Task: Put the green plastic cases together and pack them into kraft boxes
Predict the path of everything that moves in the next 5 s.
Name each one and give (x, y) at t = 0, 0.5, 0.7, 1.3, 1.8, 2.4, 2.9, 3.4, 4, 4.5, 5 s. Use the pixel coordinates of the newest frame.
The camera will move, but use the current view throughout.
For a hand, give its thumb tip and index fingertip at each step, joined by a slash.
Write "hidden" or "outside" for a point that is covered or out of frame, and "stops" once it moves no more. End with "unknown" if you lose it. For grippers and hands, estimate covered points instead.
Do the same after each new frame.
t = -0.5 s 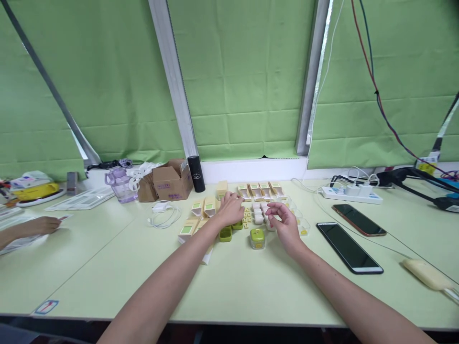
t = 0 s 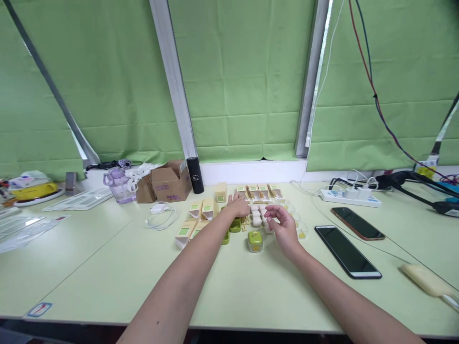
small kraft box with green label: (242, 192) (233, 187) (231, 185) (252, 189) (265, 199) (259, 212) (249, 225) (233, 216) (240, 212) (244, 213) (247, 213)
left hand: (250, 208)/(248, 210) (239, 197)/(241, 192) (238, 198)/(241, 189) (241, 225)/(250, 214) (246, 238)/(258, 231) (246, 224)/(240, 204) (244, 230)/(244, 212) (240, 225)/(233, 205) (236, 212)/(234, 203) (239, 212)/(233, 205) (240, 220)/(237, 207)
right hand: (267, 217)/(266, 210) (266, 217)/(265, 210) (266, 217)/(265, 210) (265, 207)/(262, 204) (272, 204)/(266, 206) (257, 222)/(260, 208) (262, 230)/(261, 209) (260, 228)/(263, 207) (257, 229)/(256, 212) (256, 231)/(250, 215) (259, 226)/(254, 212)

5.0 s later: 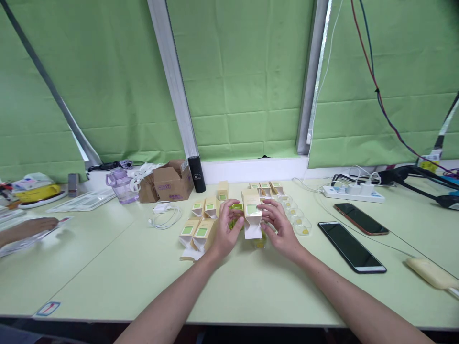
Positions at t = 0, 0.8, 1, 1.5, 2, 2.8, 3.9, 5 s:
left hand: (244, 217)/(240, 204) (249, 219)/(246, 208) (248, 219)/(246, 209) (248, 218)/(247, 210) (249, 220)/(248, 210) (256, 231)/(250, 204) (249, 221)/(245, 208) (250, 218)/(245, 208)

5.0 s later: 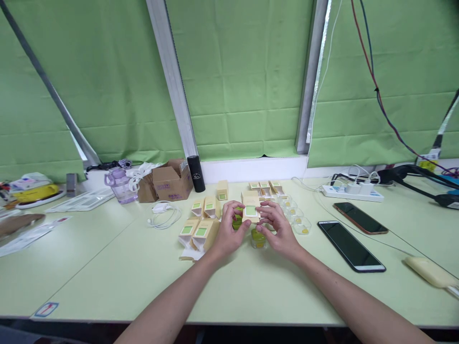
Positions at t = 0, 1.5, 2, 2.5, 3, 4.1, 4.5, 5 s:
small kraft box with green label: (251, 208) (250, 209) (251, 209) (252, 209) (249, 207) (240, 207) (240, 204) (241, 209)
left hand: (249, 218)/(245, 208) (251, 220)/(248, 207) (251, 222)/(249, 207) (251, 221)/(249, 208) (252, 223)/(247, 206) (245, 214)/(235, 201) (241, 211)/(232, 201) (240, 214)/(235, 202)
right hand: (258, 225)/(256, 211) (258, 224)/(255, 211) (259, 222)/(255, 212) (260, 221)/(255, 212) (258, 222)/(254, 210) (258, 229)/(248, 213) (257, 232)/(247, 219) (261, 241)/(257, 233)

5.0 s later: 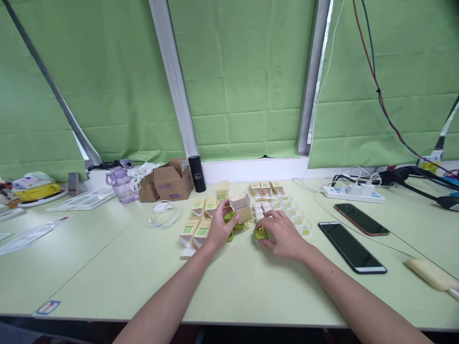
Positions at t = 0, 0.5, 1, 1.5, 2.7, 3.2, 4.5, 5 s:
green plastic case with clear cover: (261, 234) (271, 213) (276, 207) (276, 207) (271, 204) (265, 209) (259, 224) (257, 227)
small kraft box with green label: (242, 209) (246, 215) (257, 235) (257, 235) (254, 238) (256, 239) stops
left hand: (241, 214)/(235, 202) (244, 219)/(239, 205) (251, 238)/(251, 219) (250, 228)/(251, 231) (249, 220)/(249, 212) (246, 224)/(248, 211) (241, 231)/(250, 211) (241, 231)/(250, 211)
right hand: (261, 241)/(258, 233) (270, 216)/(269, 207) (274, 207)/(275, 200) (274, 208)/(275, 200) (272, 209)/(276, 196) (268, 214)/(267, 201) (260, 230)/(254, 215) (259, 233)/(258, 224)

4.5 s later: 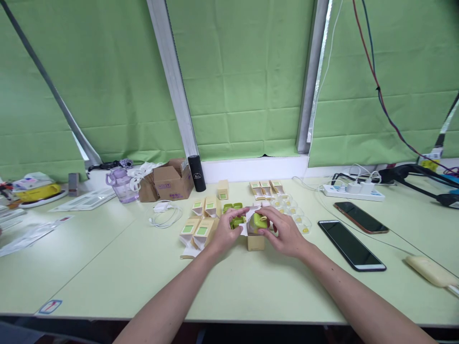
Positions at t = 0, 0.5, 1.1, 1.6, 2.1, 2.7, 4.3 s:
green plastic case with clear cover: (259, 223) (257, 226) (255, 229) stops
left hand: (241, 230)/(250, 210) (241, 230)/(250, 210) (241, 230)/(250, 210) (242, 230)/(250, 210) (242, 229)/(250, 210) (241, 225)/(249, 211) (251, 226)/(246, 213)
right hand: (260, 229)/(254, 214) (259, 232)/(258, 223) (260, 225)/(258, 227) (256, 226)/(256, 231) (255, 228)/(254, 233) (268, 216)/(262, 215) (271, 227)/(265, 207)

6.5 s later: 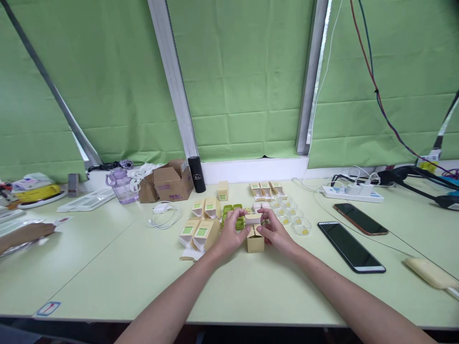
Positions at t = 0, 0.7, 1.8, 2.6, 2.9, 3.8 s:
right hand: (255, 227)/(257, 213) (258, 227)/(258, 214) (262, 234)/(262, 232) (261, 237)/(263, 236) (261, 240)/(262, 237) (261, 238)/(264, 240)

